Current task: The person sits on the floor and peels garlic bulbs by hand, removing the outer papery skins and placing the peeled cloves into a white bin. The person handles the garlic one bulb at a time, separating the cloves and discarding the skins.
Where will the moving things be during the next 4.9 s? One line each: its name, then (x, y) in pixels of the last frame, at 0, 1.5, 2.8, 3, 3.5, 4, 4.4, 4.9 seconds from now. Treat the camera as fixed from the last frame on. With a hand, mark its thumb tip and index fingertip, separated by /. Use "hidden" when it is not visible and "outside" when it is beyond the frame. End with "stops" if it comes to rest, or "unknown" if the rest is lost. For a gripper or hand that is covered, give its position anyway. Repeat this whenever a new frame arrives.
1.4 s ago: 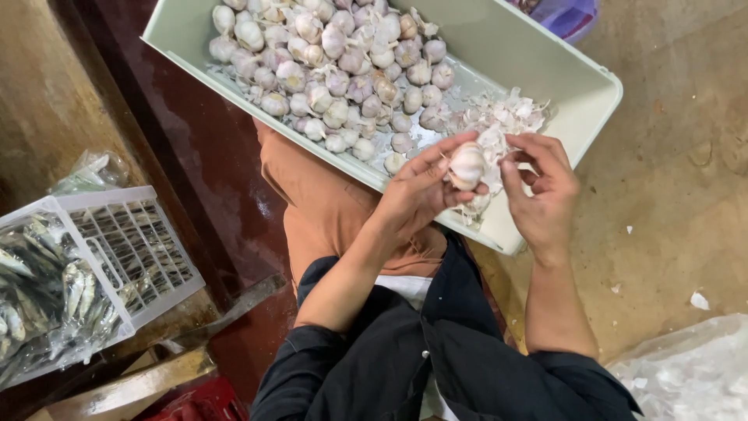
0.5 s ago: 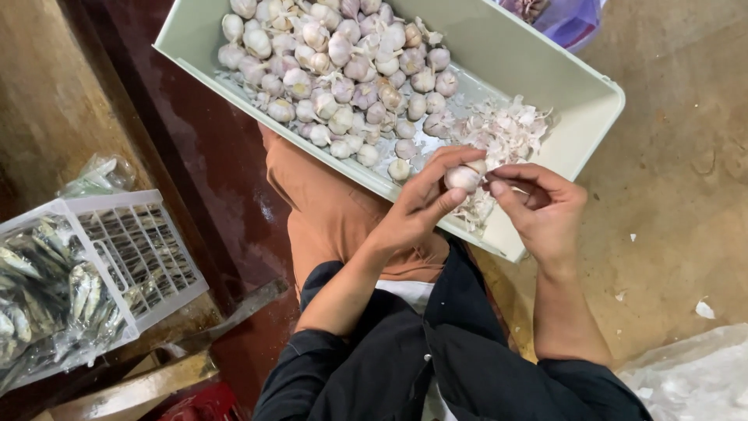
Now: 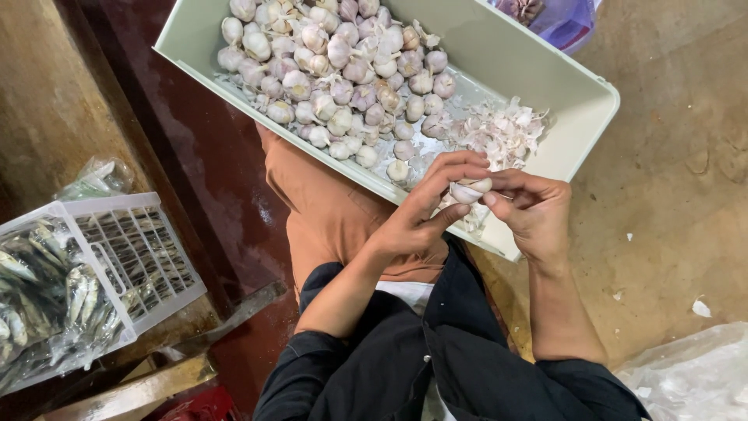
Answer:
pinkish garlic bulb: (470, 187) (466, 172) (468, 173) (472, 172) (462, 170) (474, 175) (472, 170) (466, 176)
left hand: (472, 205)/(487, 170) (452, 170)/(468, 142) (462, 184)/(468, 146) (470, 185)/(471, 148) (448, 166)/(466, 140) (471, 180)/(474, 144) (476, 188)/(468, 142) (479, 194)/(466, 149)
right hand: (482, 193)/(489, 182) (475, 184)/(485, 178) (479, 187)/(489, 182) (486, 180)/(490, 176) (499, 177)/(497, 175) (487, 180)/(489, 182) (513, 160)/(511, 169) (484, 183)/(489, 179)

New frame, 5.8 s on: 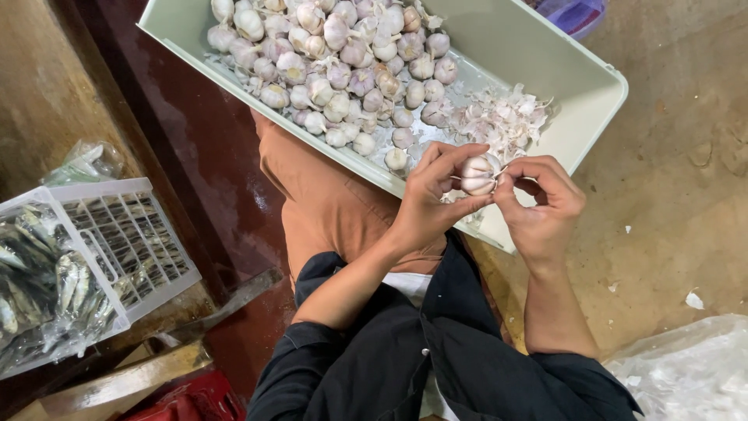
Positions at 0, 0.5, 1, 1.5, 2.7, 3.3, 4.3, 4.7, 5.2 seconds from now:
pinkish garlic bulb: (478, 175) (472, 169) (465, 171) (464, 176) (457, 177) (455, 161) (454, 159) (457, 159) (447, 163)
left hand: (494, 193)/(483, 145) (482, 186)/(479, 140) (471, 192)/(476, 145) (465, 196)/(476, 149) (452, 195)/(467, 155) (463, 182)/(440, 140) (460, 180)/(447, 128) (471, 179)/(458, 131) (457, 183)/(444, 135)
right hand: (503, 171)/(507, 173) (492, 177)/(498, 167) (485, 180)/(490, 174) (486, 183)/(487, 181) (493, 183)/(491, 185) (472, 189)/(492, 170) (479, 173)/(491, 159) (474, 172)/(482, 164) (474, 161)/(480, 157)

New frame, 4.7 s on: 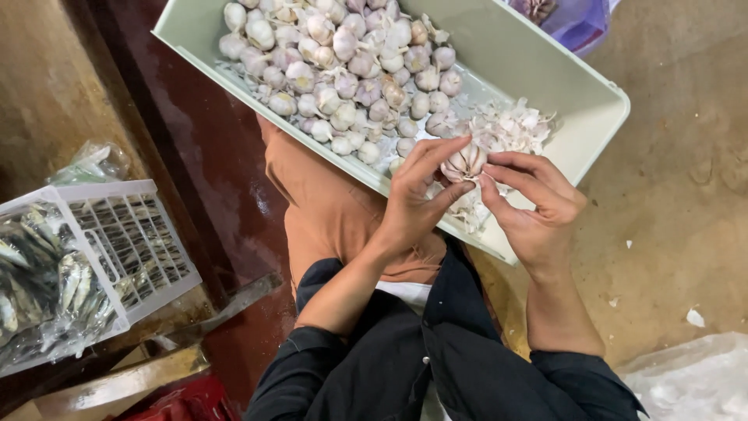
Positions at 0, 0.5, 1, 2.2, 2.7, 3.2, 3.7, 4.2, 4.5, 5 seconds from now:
pinkish garlic bulb: (463, 161) (453, 165) (450, 160) (457, 166) (452, 161) (459, 168) (463, 172) (466, 171) (463, 171) (467, 181)
left hand: (477, 182)/(465, 133) (462, 185)/(451, 137) (458, 179)/(451, 133) (457, 187)/(452, 139) (460, 181)/(443, 141) (461, 184)/(460, 147) (459, 181)/(472, 157) (455, 179)/(477, 161) (458, 180)/(473, 160) (452, 172)/(482, 172)
right hand: (480, 175)/(488, 166) (480, 165)/(486, 161) (478, 160)/(478, 160) (479, 172)/(484, 164) (469, 167)/(475, 165) (467, 181)/(482, 158) (471, 187)/(486, 164) (471, 184)/(488, 163) (489, 174)/(492, 164) (480, 186)/(490, 168)

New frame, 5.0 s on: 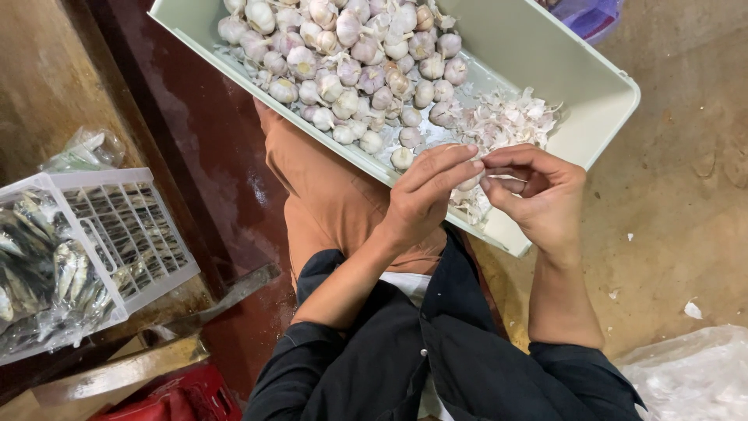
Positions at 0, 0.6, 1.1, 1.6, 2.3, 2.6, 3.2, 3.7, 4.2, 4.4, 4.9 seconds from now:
pinkish garlic bulb: (469, 175) (474, 171) (471, 162) (468, 162) (474, 168) (477, 173) (468, 166) (465, 169) (470, 167) (463, 160) (463, 162)
left hand: (453, 165)/(484, 166) (474, 197)/(472, 141) (458, 167)/(471, 132) (482, 187)/(465, 142) (489, 192)/(481, 150) (490, 199)/(482, 154) (475, 180)/(482, 140) (463, 179)/(481, 148) (465, 187)/(474, 138) (470, 183)/(465, 134) (460, 177)/(474, 134)
right hand: (482, 180)/(493, 162) (530, 157)/(505, 181) (502, 155)/(501, 162) (486, 170)/(497, 162) (495, 169)/(501, 170) (507, 168)/(510, 169) (494, 172)/(494, 169) (490, 162)/(492, 166) (499, 148)/(500, 153) (530, 133)/(514, 162) (492, 165)/(484, 158)

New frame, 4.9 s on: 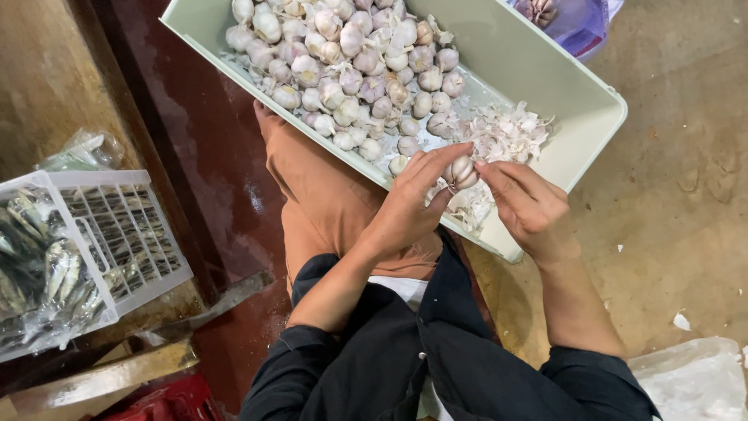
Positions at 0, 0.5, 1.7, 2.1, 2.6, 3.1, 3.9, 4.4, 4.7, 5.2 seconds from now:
pinkish garlic bulb: (460, 171) (464, 176) (479, 149) (481, 156) (491, 154) (497, 153) (518, 123) (517, 128) (552, 133) (536, 140)
left hand: (457, 185)/(472, 144) (453, 181)/(476, 156) (444, 161)/(446, 148) (468, 173)/(482, 161) (456, 172)/(480, 168) (469, 170)/(487, 163) (492, 151)/(497, 127) (505, 138)/(515, 132) (499, 163)/(502, 134) (528, 163)/(534, 156)
right hand: (488, 175)/(480, 168) (485, 187)/(490, 171) (492, 167)/(488, 131) (500, 167)/(501, 128) (499, 169)/(510, 130) (511, 167)/(516, 130) (546, 135)/(514, 124) (537, 140)/(509, 130) (537, 153)/(578, 121) (517, 154)/(559, 129)

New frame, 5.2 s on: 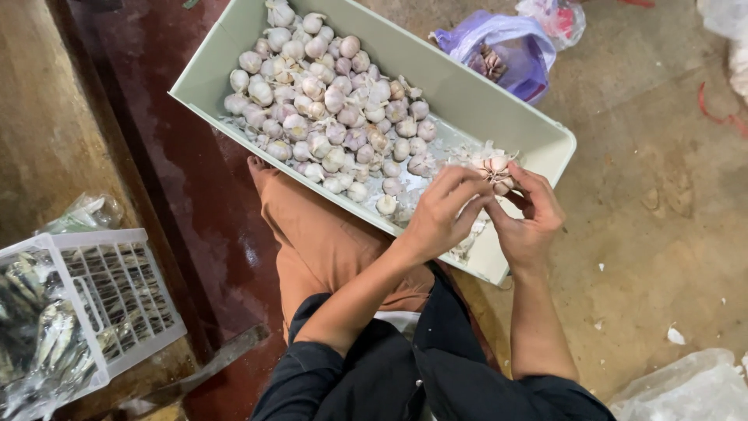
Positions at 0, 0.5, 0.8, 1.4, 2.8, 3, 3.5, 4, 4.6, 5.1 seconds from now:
pinkish garlic bulb: (497, 175) (506, 67) hidden hidden hidden hidden hidden hidden hidden hidden
white garlic bulb: hidden hidden hidden (395, 170) (426, 204) (436, 215) (439, 217) (423, 211) (358, 164) (423, 196)
left hand: (492, 195)/(496, 189) (427, 207)/(425, 207) (364, 188)/(364, 187) (402, 196)/(381, 157) (424, 199)/(425, 194) (433, 218)/(435, 208) (443, 219)/(444, 199) (432, 217)/(433, 191) (341, 149)/(362, 144) (418, 191)/(432, 165)
right hand: (483, 188)/(515, 165) (509, 61)/(528, 48) (437, 114)/(433, 109) (400, 163)/(405, 177) (437, 224)/(445, 220) (440, 237)/(456, 238) (467, 217)/(463, 235) (450, 223)/(444, 224) (479, 224)/(477, 254) (430, 209)/(440, 193)

